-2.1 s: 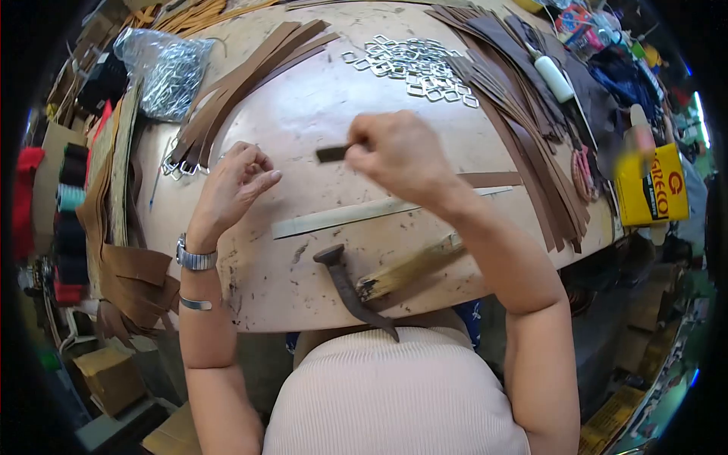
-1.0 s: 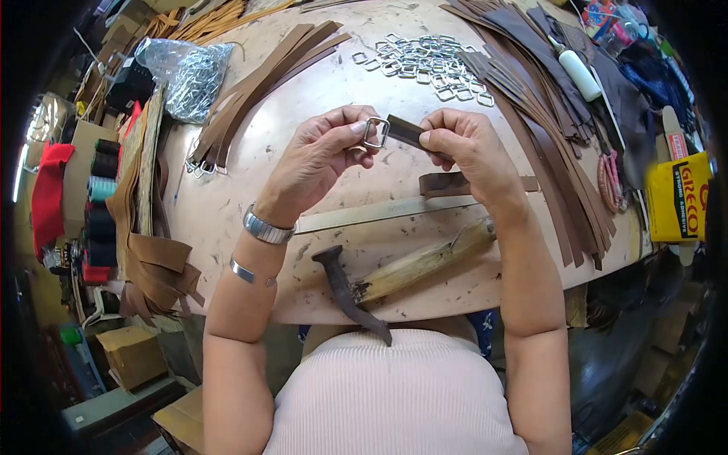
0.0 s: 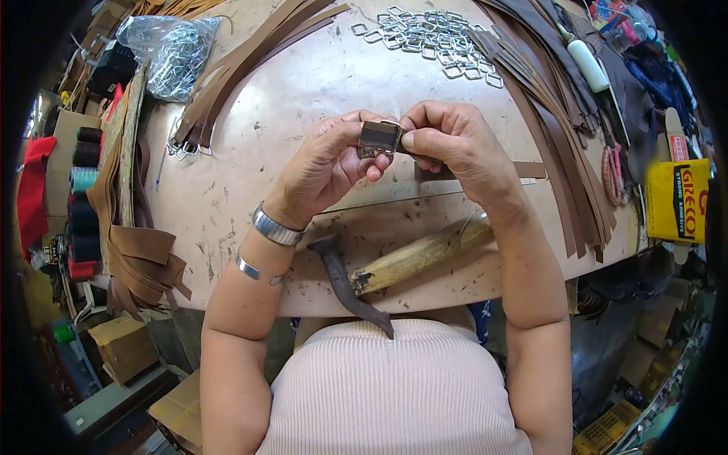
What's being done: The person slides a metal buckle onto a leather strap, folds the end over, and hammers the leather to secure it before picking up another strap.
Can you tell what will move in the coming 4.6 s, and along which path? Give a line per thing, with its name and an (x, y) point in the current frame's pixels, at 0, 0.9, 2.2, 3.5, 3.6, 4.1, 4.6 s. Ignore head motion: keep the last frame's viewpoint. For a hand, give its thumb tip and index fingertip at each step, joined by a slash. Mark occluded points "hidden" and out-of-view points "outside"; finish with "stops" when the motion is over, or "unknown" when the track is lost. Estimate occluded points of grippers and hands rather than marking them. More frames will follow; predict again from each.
brown leather strap: (430, 172) (428, 175) (434, 170) (303, 165) (290, 176) (312, 199) (315, 196)
metal buckle: (394, 136) (393, 142) (365, 122) (279, 172) (267, 186) (263, 204) (264, 204)
left hand: (364, 118)/(387, 126) (377, 124)/(385, 128) (376, 128)/(355, 123) (286, 162)/(286, 153) (275, 172)/(272, 168) (264, 189)/(258, 186) (265, 188)/(257, 187)
right hand: (404, 136)/(399, 142) (400, 140)/(394, 146) (414, 142)/(405, 139) (316, 154)/(321, 156) (304, 165)/(303, 166) (290, 179)/(298, 178) (293, 181)/(303, 178)

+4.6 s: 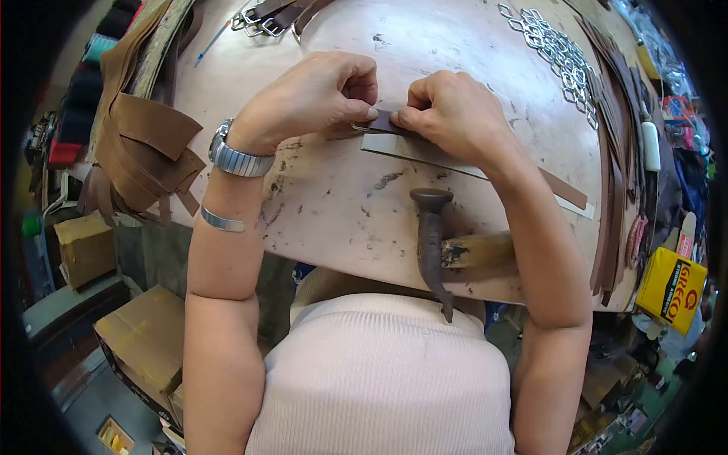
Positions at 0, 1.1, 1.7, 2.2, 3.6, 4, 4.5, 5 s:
brown leather strap: (430, 143) (502, 161) (466, 144) (482, 144) (532, 86) outside outside outside
metal buckle: (361, 125) (388, 121) (387, 119) (393, 117) hidden hidden hidden hidden
wooden-handled cobbler's hammer: (466, 251) (472, 246) (504, 118) (476, 105) (465, 240) stops
left hand: (371, 108)/(361, 102) (397, 106)/(389, 98) (397, 99)/(387, 94) (408, 93)/(390, 89) (427, 73)/(444, 68) (317, 4)/outside (296, 18)/outside (397, 23)/outside
right hand: (412, 115)/(417, 117) (495, 254)/(488, 224) (503, 150)/(488, 105) (506, 135)/(486, 94) (562, 157)/(560, 126) (545, 137)/(544, 121) (613, 142)/(612, 132) (618, 138)/(620, 140)

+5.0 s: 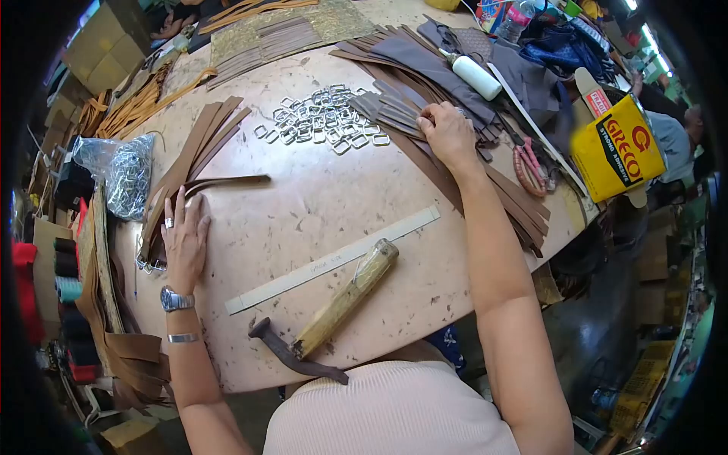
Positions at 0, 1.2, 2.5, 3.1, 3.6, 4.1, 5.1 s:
brown leather strap: (205, 183) (187, 181) stops
brown leather strap: hidden (377, 158) (250, 281) (252, 283) (253, 282) (235, 269) (267, 259)
metal buckle: hidden (322, 148) (204, 277) (206, 278) (205, 278) (186, 272) (237, 251)
left hand: (203, 218)/(197, 197) (320, 156)/(316, 153) (219, 288)/(205, 273) (220, 288)/(203, 273) (219, 289)/(203, 275) (183, 272)/(180, 253) (227, 249)/(231, 241)
right hand: (420, 119)/(427, 116) (389, 157)/(383, 148) (248, 273)/(246, 269) (240, 283)/(248, 276) (242, 281)/(247, 274) (228, 271)/(235, 268) (239, 252)/(244, 252)

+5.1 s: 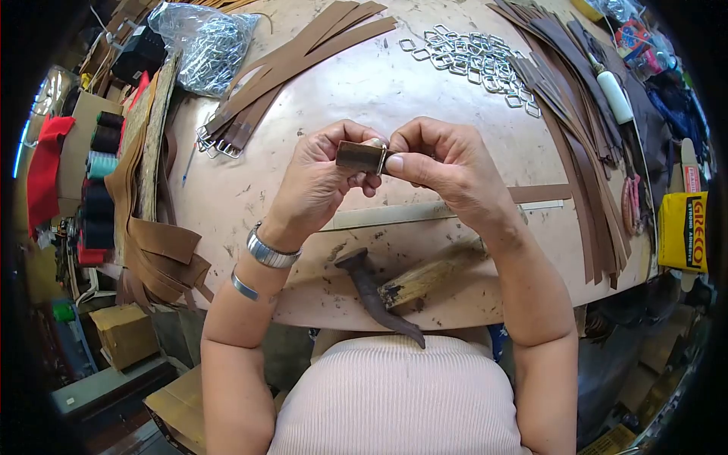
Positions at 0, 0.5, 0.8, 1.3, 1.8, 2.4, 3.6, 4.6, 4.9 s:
wooden-handled cobbler's hammer: (412, 284) (412, 284) (412, 284) (412, 284) (412, 284) (412, 284) (455, 225) (389, 118) (395, 115)
brown leather strap: (423, 182) (419, 187) (420, 191) (403, 167) (403, 168) (400, 166) (457, 162) (438, 155) (442, 157)
metal buckle: (382, 158) (381, 155) (369, 161) (357, 153) (356, 155) (355, 155) hidden (329, 155) (330, 153)
left hand: (371, 150)/(376, 143) (374, 150)/(376, 150) (370, 169)/(370, 163) (370, 161)/(352, 153) (368, 161)/(359, 140) (367, 159)/(360, 143) (334, 147)/(330, 141) (323, 140)/(326, 125) (322, 139)/(324, 126)
right hand: (391, 160)/(390, 162) (384, 162)/(391, 168) (380, 169)/(382, 174) (408, 163)/(400, 168) (413, 162)/(400, 168) (409, 162)/(399, 169) (426, 247)/(418, 215) (382, 137)/(363, 107) (385, 133)/(374, 103)

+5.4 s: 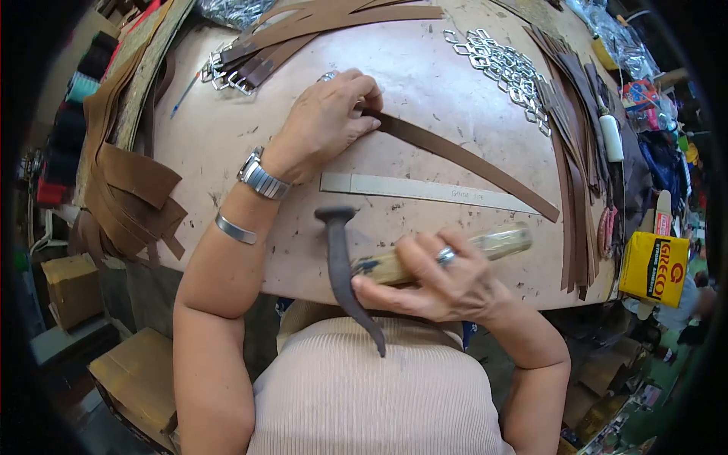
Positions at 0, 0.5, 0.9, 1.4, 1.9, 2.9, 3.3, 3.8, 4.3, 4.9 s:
brown leather strap: (466, 159) (455, 114) (340, 8) (341, 6) (333, 11) stops
brown leather strap: hidden hidden hidden hidden (589, 183) (607, 167) (410, 156) (377, 166) stops
metal buckle: hidden hidden hidden hidden hidden (462, 92) (310, 109) (305, 127) (306, 138) (310, 131)
left hand: (375, 118)/(372, 103) (391, 109)/(408, 106) (250, 43)/(257, 28) (247, 57)/(253, 32) (466, 101)/(483, 95) (458, 94)/(448, 93) (301, 105)/(317, 103) (318, 141)/(316, 130) (324, 156)/(314, 129) (323, 156)/(313, 129)
right hand: (390, 284)/(360, 274) (502, 165)/(499, 121) (490, 148)/(485, 128) (574, 142)/(577, 141) (574, 138)/(579, 135) (612, 150)/(616, 147) (422, 153)/(415, 141) (384, 158)/(378, 149) (381, 160)/(377, 151) (365, 161)/(368, 160)

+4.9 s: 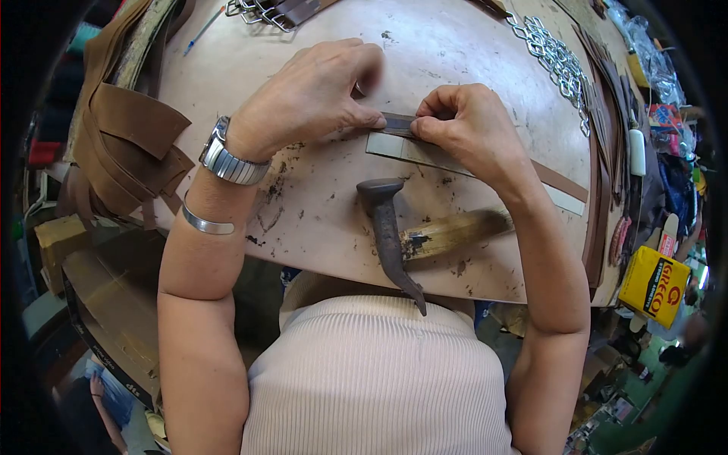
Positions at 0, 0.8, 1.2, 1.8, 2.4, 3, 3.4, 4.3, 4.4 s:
brown leather strap: (438, 136) (443, 121) (499, 134) (524, 154) (511, 150) (521, 162) (510, 125) stops
metal buckle: (366, 80) (378, 70) (439, 77) (497, 113) (489, 118) (494, 118) (479, 97) (465, 92) (465, 95)
left hand: (374, 111)/(368, 78) (381, 71)/(383, 61) (435, 60)/(437, 62) (501, 90)/(498, 96) (491, 106)/(485, 97) (491, 118)/(485, 120) (486, 110)/(468, 98) (484, 102)/(474, 84) (486, 102)/(474, 88)
right hand: (423, 125)/(422, 125) (444, 117)/(441, 121) (484, 105)/(479, 111) (507, 118)/(495, 122) (503, 122)/(490, 125) (503, 128)/(491, 128) (522, 135)/(511, 130) (523, 127)/(513, 125) (521, 125)/(511, 125)

